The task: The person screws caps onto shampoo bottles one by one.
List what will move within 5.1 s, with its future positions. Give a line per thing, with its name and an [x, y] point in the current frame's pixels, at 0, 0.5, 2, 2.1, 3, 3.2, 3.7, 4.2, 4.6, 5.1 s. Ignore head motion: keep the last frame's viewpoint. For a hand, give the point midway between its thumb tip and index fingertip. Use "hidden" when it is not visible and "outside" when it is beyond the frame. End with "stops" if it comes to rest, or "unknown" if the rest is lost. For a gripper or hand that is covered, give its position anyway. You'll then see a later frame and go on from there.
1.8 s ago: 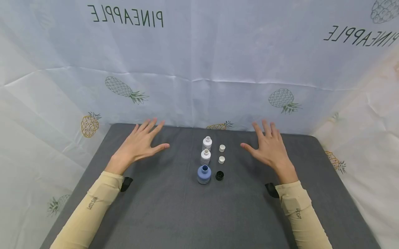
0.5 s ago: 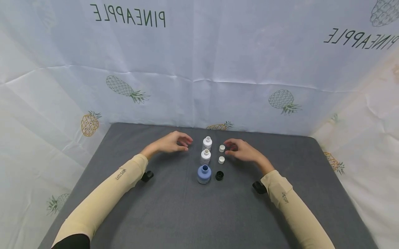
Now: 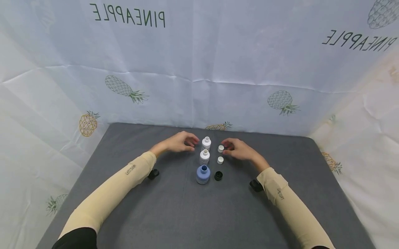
small white bottle cap: [221, 148] [221, 148] [220, 142] [220, 141] [213, 137] stops
left hand: [196, 147] [205, 146] [202, 141] stops
right hand: [222, 149] [221, 149] [219, 143] [218, 142] [210, 138] stops

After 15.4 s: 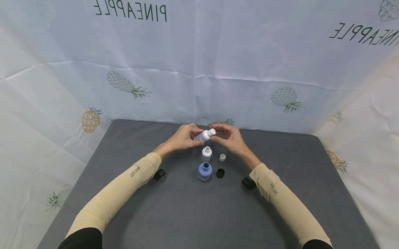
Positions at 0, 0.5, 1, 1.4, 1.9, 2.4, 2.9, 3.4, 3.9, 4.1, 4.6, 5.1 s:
right hand: [211, 133] [211, 134] [212, 134] [212, 133] [212, 133] [210, 133] [211, 134] [212, 134] [213, 133] [213, 133] [218, 133] [224, 135]

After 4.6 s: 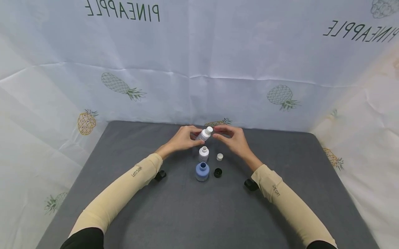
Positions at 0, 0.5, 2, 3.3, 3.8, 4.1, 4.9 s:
left hand: [204, 138] [207, 142] [194, 147] [204, 157] [202, 158] [199, 156] [196, 154]
right hand: [214, 133] [220, 134] [222, 139] [225, 151] [223, 156] [222, 158] [221, 159]

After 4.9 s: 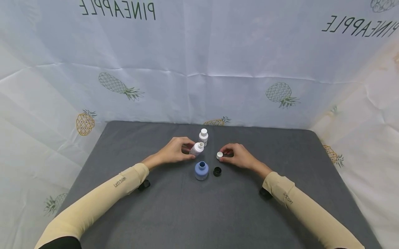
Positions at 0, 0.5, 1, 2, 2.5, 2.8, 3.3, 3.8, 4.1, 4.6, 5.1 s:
small white bottle cap: [219, 155] [219, 145] [211, 146] [209, 143] stops
right hand: [220, 158] [218, 148] [211, 148] [208, 143] [207, 143] [209, 144] [209, 145] [208, 145] [210, 141] [206, 145] [206, 146]

